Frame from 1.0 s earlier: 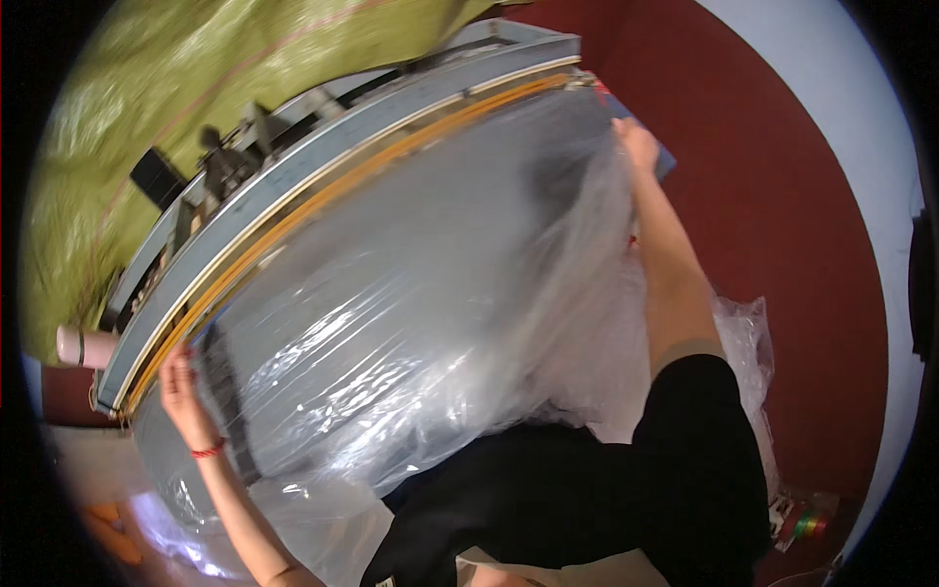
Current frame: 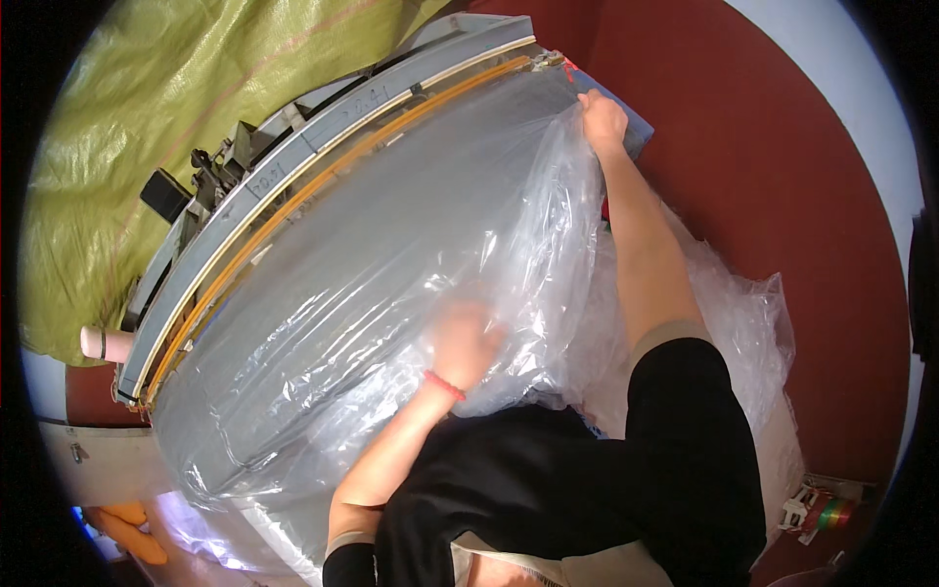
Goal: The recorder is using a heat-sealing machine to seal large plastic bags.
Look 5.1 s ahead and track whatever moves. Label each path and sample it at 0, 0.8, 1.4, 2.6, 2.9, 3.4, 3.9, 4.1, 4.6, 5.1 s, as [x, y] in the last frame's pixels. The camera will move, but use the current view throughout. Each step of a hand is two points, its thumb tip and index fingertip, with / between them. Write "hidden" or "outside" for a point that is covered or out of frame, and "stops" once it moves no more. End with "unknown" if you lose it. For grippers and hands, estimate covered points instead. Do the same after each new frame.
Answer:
large clear plastic bag: [433, 316] [329, 371] [328, 364] [372, 356] [352, 325] [360, 296] [344, 321] [310, 342] [320, 395] [355, 395]
left hand: [490, 324]/[483, 296] [202, 509]/[198, 501] [209, 449]/[197, 442] [222, 362]/[218, 361] [173, 365]/[180, 365] [167, 359]/[174, 366] [164, 372]/[169, 373] [167, 378]/[165, 380] [204, 443]/[194, 442] [209, 439]/[195, 429]
right hand: [582, 96]/[591, 103] [593, 94]/[603, 99] [593, 93]/[604, 99] [662, 83]/[652, 89] [583, 59]/[584, 67] [515, 67]/[523, 72] [527, 60]/[533, 61] [434, 64]/[443, 54] [368, 204]/[376, 196] [560, 118]/[574, 120]

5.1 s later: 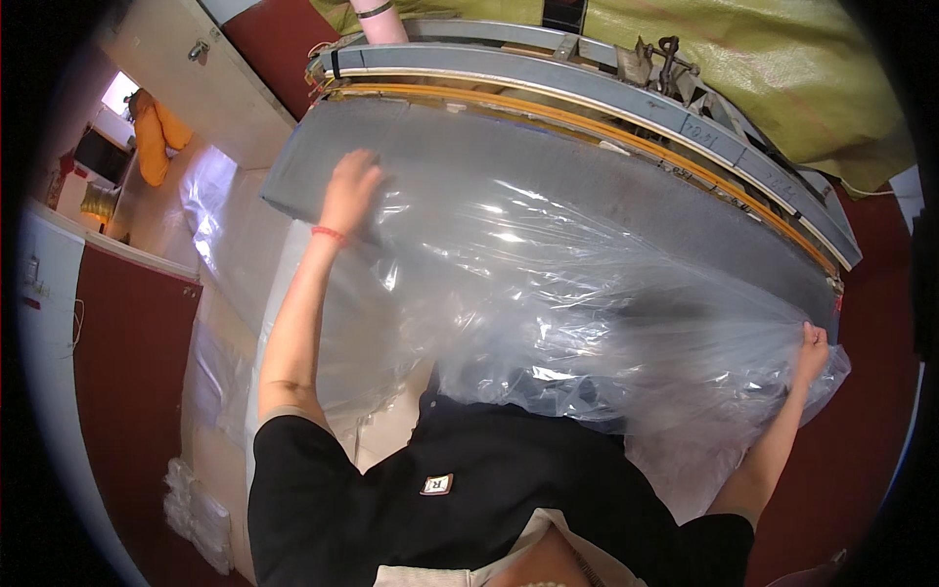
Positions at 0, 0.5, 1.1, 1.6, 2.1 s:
large clear plastic bag: [550, 308] [558, 307] [569, 294] [603, 260] [611, 252]
left hand: [382, 177]/[377, 154] [396, 255]/[395, 246] [421, 164]/[413, 160] [402, 85]/[403, 94] [381, 89]/[377, 94]
right hand: [811, 327]/[812, 337] [815, 329]/[816, 339] [818, 332]/[817, 342] [815, 257]/[812, 262] [821, 264]/[824, 266]

